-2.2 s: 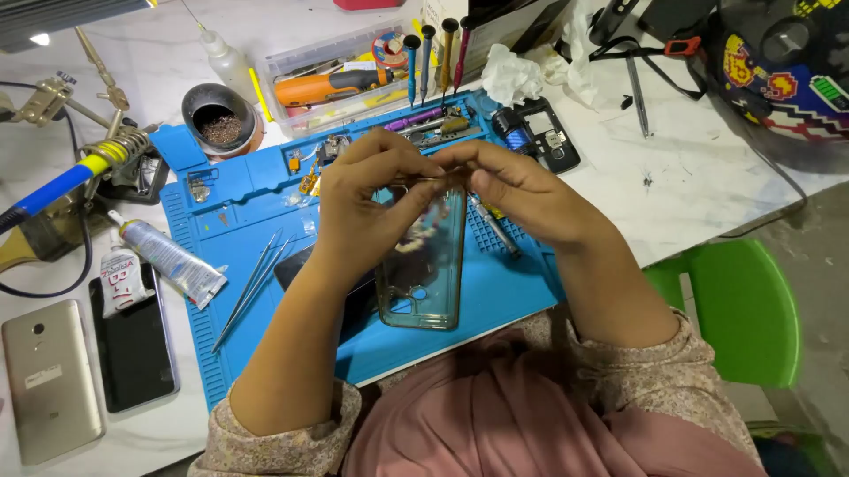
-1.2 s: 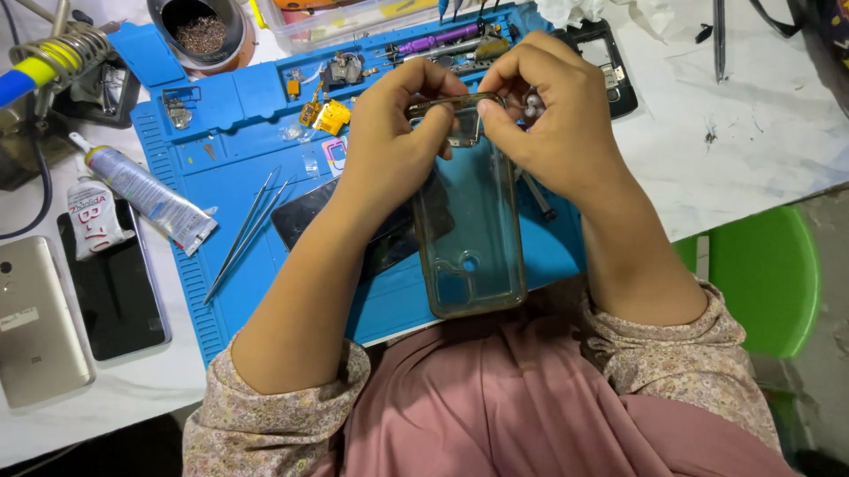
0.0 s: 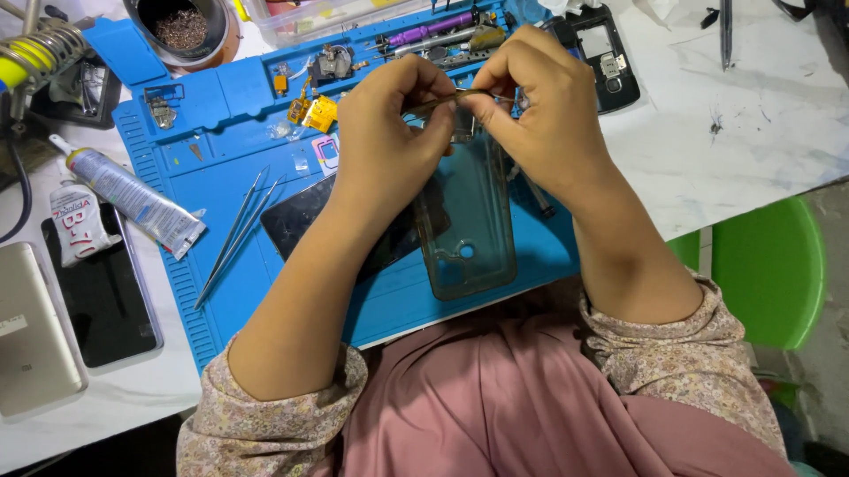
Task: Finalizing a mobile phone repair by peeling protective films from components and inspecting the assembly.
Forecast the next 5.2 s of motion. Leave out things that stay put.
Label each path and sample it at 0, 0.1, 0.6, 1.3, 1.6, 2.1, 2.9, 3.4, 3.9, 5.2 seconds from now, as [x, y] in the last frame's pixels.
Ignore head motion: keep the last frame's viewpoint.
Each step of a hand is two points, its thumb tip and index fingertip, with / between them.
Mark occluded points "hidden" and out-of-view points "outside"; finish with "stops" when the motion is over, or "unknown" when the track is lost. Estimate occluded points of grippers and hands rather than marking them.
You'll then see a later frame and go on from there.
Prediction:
clear phone case: [463, 197] [462, 196] [465, 198] [470, 203] [465, 201] [455, 200] [461, 215] [459, 229] [460, 234] [472, 200]
purple and white beaded strap: [519, 102] [522, 102] [529, 103] [520, 115] [516, 120] [509, 129] [495, 151] [511, 141] [518, 139] [518, 143]
left hand: [447, 106]/[448, 99] [450, 107]/[453, 96] [457, 112]/[458, 103] [453, 112]/[461, 109] [452, 111]/[455, 109] [448, 113]/[450, 114] [468, 116]/[474, 111] [481, 120]/[479, 119] [485, 124]/[483, 125] [473, 117]/[467, 118]
right hand: [466, 94]/[485, 94] [465, 95]/[483, 94] [485, 96]/[486, 96] [479, 99]/[478, 96] [476, 101]/[482, 96] [483, 105]/[483, 105] [503, 121]/[508, 107] [519, 149]/[511, 118] [520, 160]/[513, 124] [485, 104]/[499, 110]

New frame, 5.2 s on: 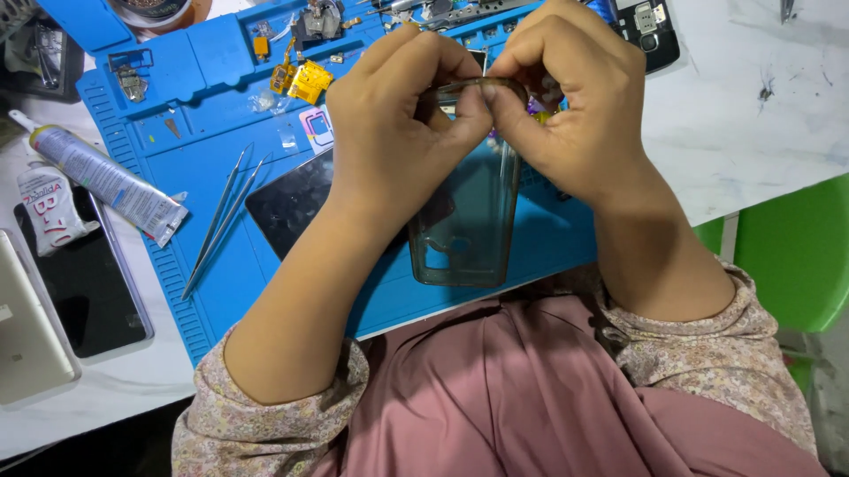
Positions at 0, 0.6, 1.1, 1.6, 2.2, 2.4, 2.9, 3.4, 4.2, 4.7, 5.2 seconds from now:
clear phone case: [468, 189] [535, 186] [542, 169] [562, 175] [545, 167] [540, 168] [539, 216] [517, 210] [489, 207] [482, 215] [490, 203]
purple and white beaded strap: [524, 122] [587, 137] [656, 154] hidden hidden hidden [649, 139] [575, 84] [540, 137] [544, 138] [526, 109]
left hand: [470, 90]/[463, 93] [524, 197]/[530, 167] [585, 271]/[598, 258] [570, 188]/[569, 219] [564, 213]/[543, 218] [565, 208]/[524, 239] [513, 129]/[538, 105] [467, 96]/[483, 78] [469, 85]/[471, 91] [469, 90]/[473, 86] [467, 91]/[472, 83]
right hand: [485, 74]/[502, 82] [544, 161]/[578, 132] [578, 238]/[614, 229] [559, 207]/[591, 214] [544, 204]/[582, 206] [548, 208]/[571, 212] [557, 105]/[581, 75] [515, 65]/[522, 64] [518, 56]/[506, 64] [512, 59]/[495, 74] [492, 101]/[489, 78]

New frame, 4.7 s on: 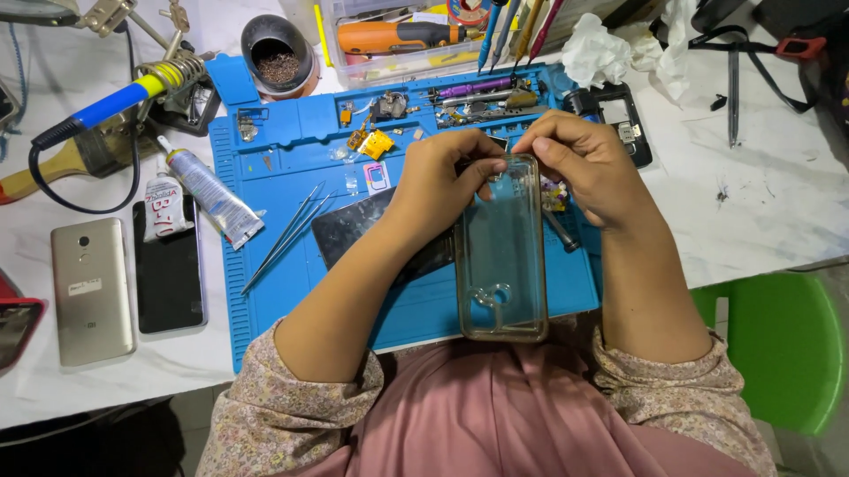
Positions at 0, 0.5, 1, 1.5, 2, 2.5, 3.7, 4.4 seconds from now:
clear phone case: [500, 249] [507, 242] [510, 247] [508, 244] [510, 244] [511, 238] [510, 209] [511, 249]
purple and white beaded strap: [552, 193] [541, 175] [531, 188] [529, 188] [533, 175] [515, 187] hidden [508, 163]
metal tweezers: [285, 240] [285, 240] [285, 240] [285, 240] [285, 240] [285, 240] [277, 255] [570, 157]
left hand: [500, 157]/[503, 155] [498, 158]/[503, 152] [509, 160]/[507, 153] [508, 157]/[500, 150] [498, 153]/[499, 148] [485, 146]/[499, 132] [495, 181]/[500, 171] [470, 174]/[496, 160]
right hand: [532, 141]/[519, 149] [514, 168]/[514, 153] [518, 148]/[529, 138] [515, 142]/[528, 137] [526, 147]/[529, 131] [517, 132]/[507, 128] [299, 233]/[301, 242] [530, 152]/[558, 146]

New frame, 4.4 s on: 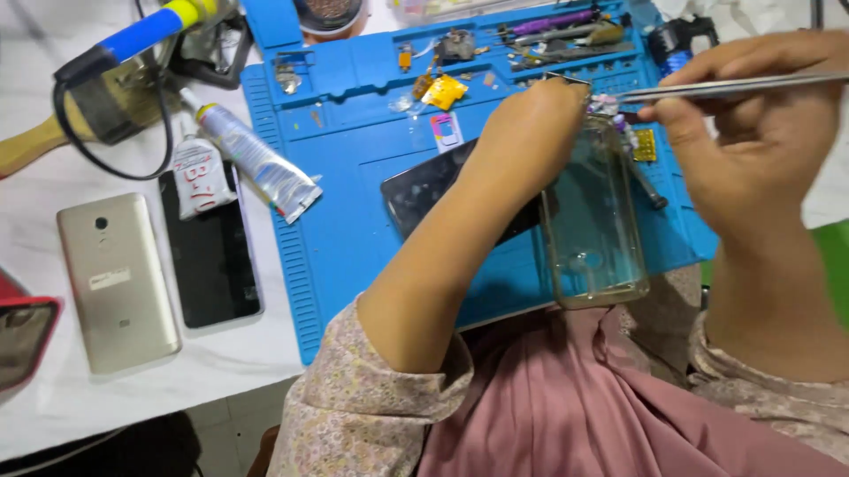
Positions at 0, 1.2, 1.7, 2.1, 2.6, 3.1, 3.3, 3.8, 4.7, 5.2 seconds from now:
clear phone case: [592, 212] [581, 231] [600, 209] [604, 207] [565, 221] [563, 227] [561, 230] [564, 230] [579, 224] [584, 224]
metal tweezers: [743, 87] [678, 183] [680, 176] [681, 170] [683, 162] [671, 156] [671, 156] [658, 160] [668, 168] [665, 170]
left hand: [543, 130]/[573, 113] [551, 144]/[561, 141] [567, 103]/[577, 102] [561, 93]/[576, 87] [556, 129]/[551, 127] [559, 131]/[555, 134] [560, 131]/[553, 134] [562, 133]/[554, 133] [563, 129]/[549, 128] [570, 126]/[554, 129]
right hand: [674, 88]/[728, 75] [629, 159]/[637, 160] unknown

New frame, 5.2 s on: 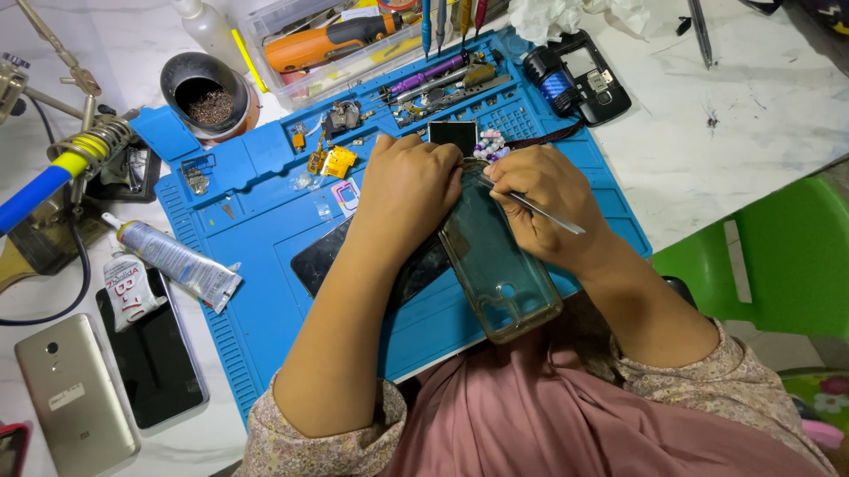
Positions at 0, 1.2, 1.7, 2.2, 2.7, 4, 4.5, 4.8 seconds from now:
clear phone case: [496, 256] [498, 248] [512, 251] [513, 250] [483, 227] [502, 211] [502, 219] [499, 221]
purple and white beaded strap: [491, 146] [491, 146] hidden hidden hidden hidden [565, 137] [561, 175]
metal tweezers: [532, 205] [541, 192] [579, 239] [554, 240] [646, 237] hidden [470, 114] [470, 114]
left hand: [460, 169]/[449, 173] [450, 158]/[458, 159] [479, 171]/[487, 157] [460, 155]/[469, 152] [433, 127]/[439, 137] [455, 129]/[464, 134] [439, 176]/[465, 170] [442, 197]/[454, 187]
right hand: [490, 187]/[497, 191] [493, 173]/[502, 179] [525, 205]/[543, 213] [504, 212]/[519, 211] [603, 228]/[615, 203] [538, 83]/[517, 87] [515, 162]/[501, 137] [493, 181]/[490, 170]

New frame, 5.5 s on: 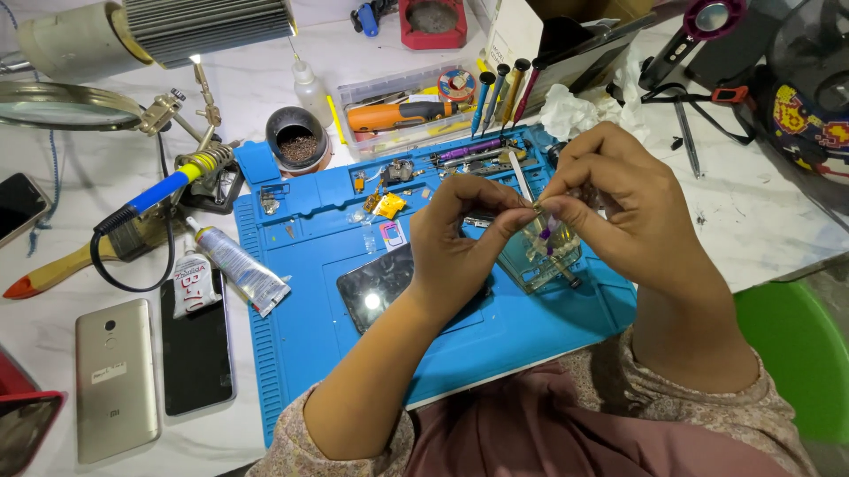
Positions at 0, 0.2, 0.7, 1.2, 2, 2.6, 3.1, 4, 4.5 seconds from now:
clear phone case: [536, 249] [534, 248] [531, 256] [517, 261] [528, 258] [518, 247] [525, 260] [502, 263] [513, 261]
purple and white beaded strap: [550, 236] [547, 233] [542, 230] [521, 232] [581, 166] [525, 164] [505, 175] [487, 176] [501, 177]
left hand: [530, 212]/[506, 204] [526, 209]/[498, 200] [495, 202]/[512, 206] [513, 193]/[508, 177] [527, 206]/[526, 177] [518, 195]/[508, 164] [523, 202]/[510, 181] [483, 181]/[479, 189] [498, 189]/[495, 179]
right hand: [542, 199]/[543, 200] [542, 196]/[538, 193] [544, 194]/[541, 193] [506, 237]/[521, 207] [615, 171]/[612, 125] [534, 163]/[538, 148] [524, 171]/[522, 172] [494, 194]/[503, 188] [496, 186]/[497, 194]

